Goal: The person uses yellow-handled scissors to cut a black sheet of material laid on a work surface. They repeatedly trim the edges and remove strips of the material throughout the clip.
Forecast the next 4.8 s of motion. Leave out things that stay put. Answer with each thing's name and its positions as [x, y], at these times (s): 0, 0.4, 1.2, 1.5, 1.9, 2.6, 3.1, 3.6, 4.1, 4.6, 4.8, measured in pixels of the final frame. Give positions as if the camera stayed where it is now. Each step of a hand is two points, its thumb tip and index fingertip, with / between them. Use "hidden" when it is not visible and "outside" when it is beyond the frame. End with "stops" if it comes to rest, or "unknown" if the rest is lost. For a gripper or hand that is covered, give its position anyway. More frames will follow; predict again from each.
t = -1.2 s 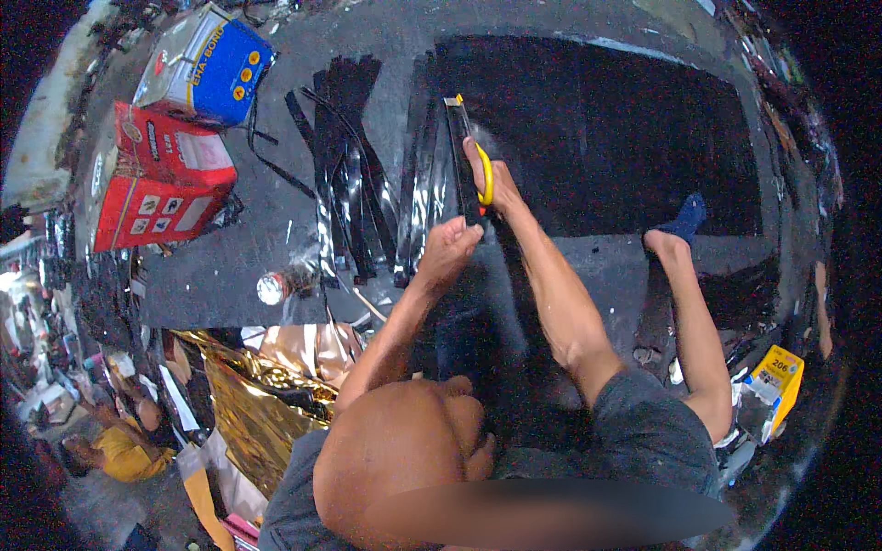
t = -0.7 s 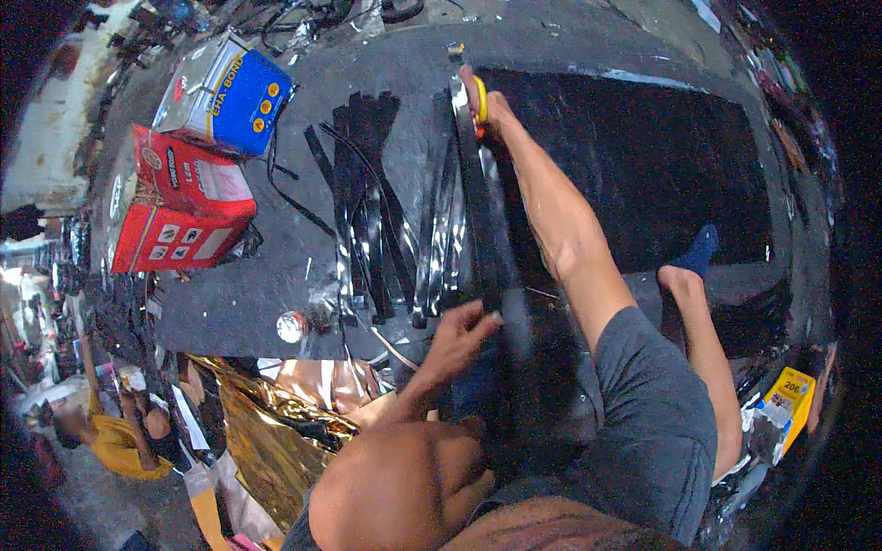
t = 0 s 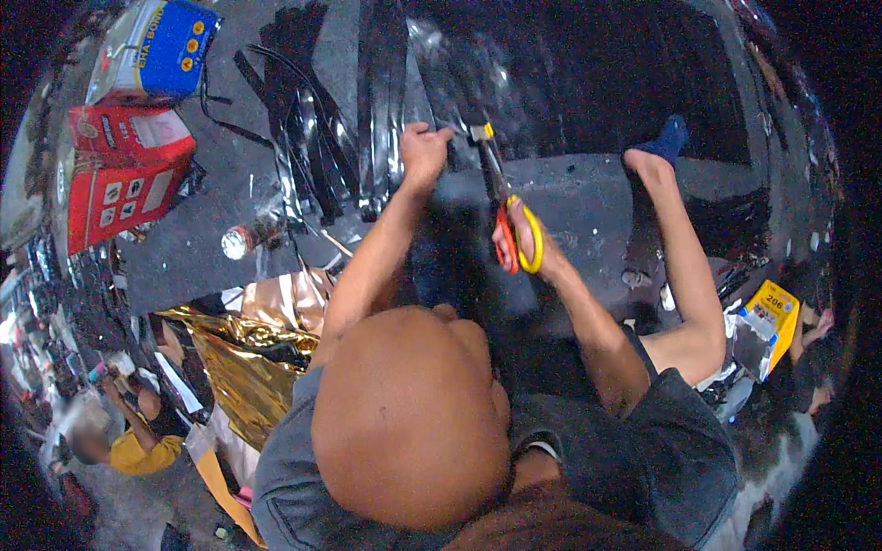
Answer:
yellow and orange handled scissors: [504, 204] [475, 237] [484, 216] [480, 209] [479, 201] [480, 194] [475, 186] [473, 179] [460, 131] [430, 14] outside
glossy black strip: hidden hidden hidden hidden hidden hidden hidden [448, 137] [435, 106] [431, 68] [409, 79]
left hand: [457, 135]/[432, 128] [445, 134]/[444, 140] [467, 150]/[460, 162] [463, 157]/[460, 165] [462, 157]/[459, 166] [463, 153]/[453, 166] [458, 147]/[458, 160] [460, 145]/[463, 157] [459, 143]/[462, 157] [453, 156]/[453, 170] [427, 179]/[422, 193]
right hand: [519, 197]/[503, 236] [484, 239]/[469, 267] [485, 215]/[478, 248] [478, 210]/[475, 242] [478, 204]/[477, 239] [477, 201]/[480, 235] [476, 185]/[474, 227] [468, 200]/[470, 216] [455, 126]/[462, 171] [413, 7]/[425, 30] outside

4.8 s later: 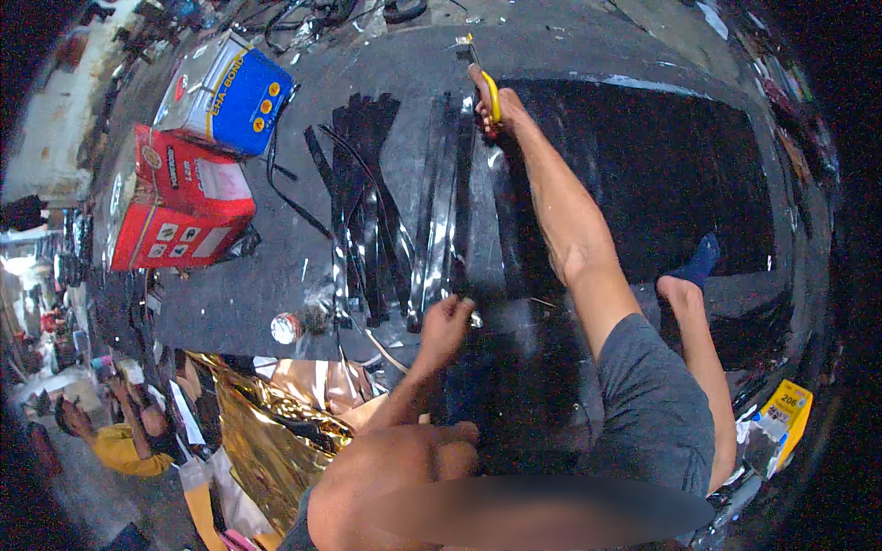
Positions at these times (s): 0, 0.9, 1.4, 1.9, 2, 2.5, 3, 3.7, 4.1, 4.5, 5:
yellow and orange handled scissors: [482, 83] [579, 255] [549, 258] [545, 314] [525, 347] [490, 358] [490, 338] [486, 341] [489, 341] [485, 330] [484, 328]
bunch of glossy black strips: [434, 209] [365, 231] stops
left hand: [470, 302]/[464, 313] [392, 211]/[386, 182] [492, 221]/[480, 221] [467, 248]/[460, 256] [470, 254]/[463, 265] [470, 254]/[464, 267] [479, 272]/[470, 285] [475, 284]/[468, 298] stops
right hand: [474, 74]/[483, 109] [592, 250]/[557, 279] [546, 251]/[518, 282] [551, 313]/[533, 350] [534, 342]/[515, 378] [506, 356]/[478, 387] [488, 348]/[480, 367] [482, 347]/[475, 369] [487, 347]/[478, 366] [479, 337]/[479, 361] [479, 335]/[478, 364]

